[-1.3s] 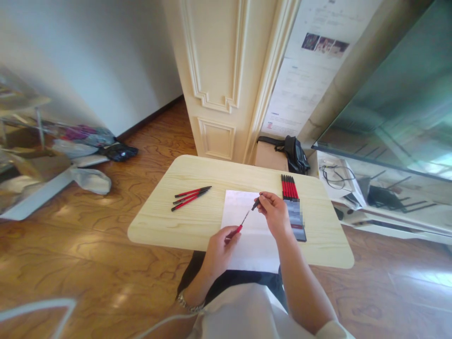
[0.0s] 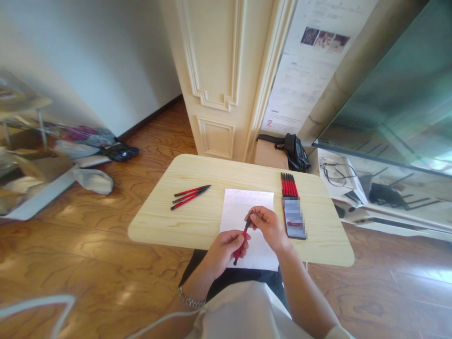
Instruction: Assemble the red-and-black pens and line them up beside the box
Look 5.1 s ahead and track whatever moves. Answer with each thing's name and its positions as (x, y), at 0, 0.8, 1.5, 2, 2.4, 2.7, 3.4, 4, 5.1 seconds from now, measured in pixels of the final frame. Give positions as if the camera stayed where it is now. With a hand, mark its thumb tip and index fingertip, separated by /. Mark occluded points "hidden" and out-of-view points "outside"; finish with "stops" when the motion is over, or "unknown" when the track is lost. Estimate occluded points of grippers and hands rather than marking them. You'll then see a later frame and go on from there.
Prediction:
red-and-black pen: (242, 239) (245, 236) (244, 234) (243, 238) (245, 238) (245, 239) (238, 222) (279, 217) (285, 216)
black pen tip section: (248, 222) (251, 221) (250, 221) (248, 224) (250, 223) (251, 224) (224, 217) (270, 228) (275, 225)
left hand: (244, 236)/(249, 241) (250, 234)/(249, 236) (249, 236)/(245, 237) (249, 237)/(247, 237) (250, 237)/(248, 238) (252, 237)/(250, 239) (244, 223)/(240, 221) (248, 237)/(246, 227) (243, 223)/(246, 218)
right hand: (253, 215)/(249, 217) (256, 214)/(250, 212) (251, 218)/(252, 218) (250, 218)/(250, 217) (250, 218)/(247, 218) (253, 216)/(247, 218) (254, 229)/(252, 222) (297, 200)/(285, 204) (293, 198)/(287, 203)

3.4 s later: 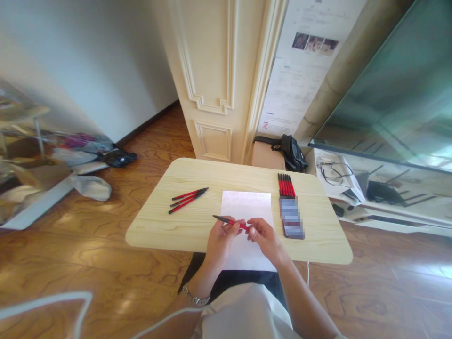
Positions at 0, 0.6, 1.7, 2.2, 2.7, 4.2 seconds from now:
red-and-black pen: (235, 223) (275, 217) (281, 216) (273, 206) (268, 206) (277, 207)
black pen tip section: (220, 218) (266, 228) (272, 226) (259, 203) (256, 204) (267, 216)
left hand: (240, 224)/(237, 222) (245, 238)/(243, 228) (240, 224)/(243, 219) (244, 218)/(249, 210) (244, 218)/(248, 208) (244, 219)/(248, 213)
right hand: (250, 230)/(249, 223) (292, 200)/(281, 204) (289, 197)/(283, 203) (269, 201)/(267, 204) (256, 204)/(256, 206) (286, 195)/(275, 198)

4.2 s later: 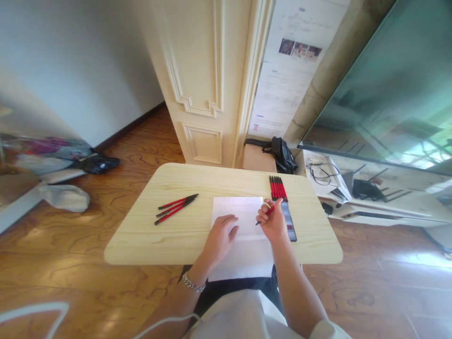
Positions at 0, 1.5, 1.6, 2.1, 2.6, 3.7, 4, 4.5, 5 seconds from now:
red-and-black pen: (269, 212) (261, 227) (269, 223) (290, 188) (287, 188) stops
black pen tip section: (260, 221) (248, 215) (257, 212) (287, 180) (285, 180) hidden hidden hidden hidden
red-and-black pen: (173, 212) (173, 212) (173, 212) (173, 212) (173, 212) (173, 212) (172, 214) (179, 216) (231, 222)
black pen tip section: hidden hidden hidden hidden hidden hidden hidden (188, 205) (235, 212)
left hand: (236, 226)/(240, 219) (258, 221)/(257, 220) (265, 219)/(264, 217) (251, 226)/(250, 221) (250, 228)/(249, 223) (198, 226)/(199, 223) (167, 220)/(169, 215) (172, 222)/(173, 224) (229, 231)/(227, 234)
right hand: (278, 199)/(268, 202) (268, 233)/(263, 229) (275, 229)/(269, 225) (292, 190)/(291, 190) (288, 191)/(288, 192) (262, 218)/(259, 214) (249, 235)/(249, 228) (249, 231)/(249, 225) (249, 229)/(248, 223)

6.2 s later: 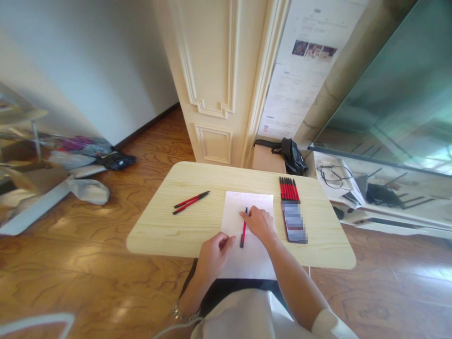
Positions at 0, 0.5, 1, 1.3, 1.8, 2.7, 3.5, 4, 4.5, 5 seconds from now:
red-and-black pen: (244, 228) (247, 228) (249, 240) (250, 238) (247, 246) (246, 246) (244, 246) (247, 248) (242, 249) (227, 256)
black pen tip section: (246, 213) (246, 211) (251, 225) (254, 224) (251, 224) (250, 223) (248, 224) (252, 219) (251, 213) (233, 222)
thin ink refill: hidden hidden hidden hidden hidden hidden hidden hidden (247, 225) (230, 232)
left hand: (234, 239)/(230, 247) (238, 231)/(240, 232) (254, 232)/(252, 236) (254, 232)/(255, 244) (251, 233)/(255, 237) (250, 234)/(254, 234) (249, 235)/(252, 235) (252, 235)/(254, 234) (248, 237)/(250, 232) (231, 239)/(235, 234)
right hand: (244, 213)/(250, 216) (246, 209)/(246, 217) (253, 214)/(248, 216) (256, 213)/(249, 219) (255, 215)/(250, 218) (254, 215)/(250, 215) (251, 218)/(247, 215) (252, 220)/(251, 216) (255, 208)/(252, 207) (235, 217)/(236, 218)

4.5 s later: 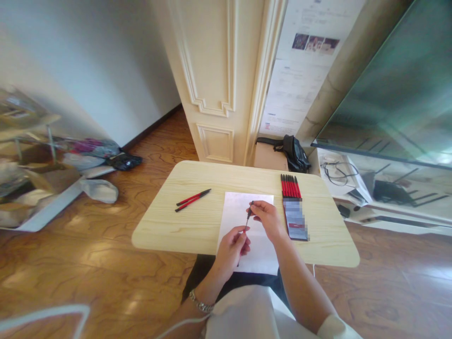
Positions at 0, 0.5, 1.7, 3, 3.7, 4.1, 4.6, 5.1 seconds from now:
red-and-black pen: (242, 246) (226, 253) (233, 251) (237, 250) (237, 254) (247, 252) (246, 253) (241, 248)
black pen tip section: (250, 210) (233, 220) stops
thin ink refill: (246, 222) (229, 229) (236, 225) (251, 212) (246, 216) stops
left hand: (247, 234)/(249, 229) (230, 235)/(234, 231) (238, 235)/(241, 232) (243, 237)/(246, 234) (243, 230)/(243, 226) (251, 231)/(247, 223) (251, 233)/(249, 227) (244, 230)/(245, 229)
right hand: (254, 205)/(251, 204) (236, 215)/(236, 216) (245, 213)/(245, 218) (250, 208)/(250, 212) (246, 223)/(241, 225) (252, 229)/(247, 230) (256, 217)/(254, 217) (253, 215)/(252, 213)

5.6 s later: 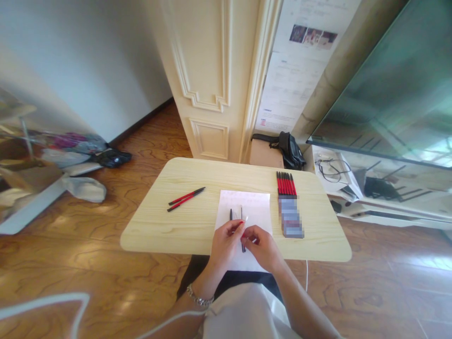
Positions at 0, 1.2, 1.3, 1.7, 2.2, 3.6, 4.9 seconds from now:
red-and-black pen: (242, 237) (256, 219) (256, 219) (256, 219) (256, 219) (237, 232) (239, 235)
small metal spring: (236, 215) (236, 215) (236, 215) (236, 215) (236, 215) (236, 215) (247, 225)
left hand: (244, 226)/(246, 222) (233, 244)/(234, 238) (234, 245)/(235, 238) (236, 243)/(237, 237) (239, 240)/(239, 238) (244, 233)/(245, 223) (245, 235)/(249, 230)
right hand: (245, 240)/(244, 238) (264, 221)/(263, 219) (265, 225)/(263, 221) (267, 222)/(263, 217) (273, 218)/(268, 216) (245, 227)/(240, 230) (251, 225)/(246, 225)

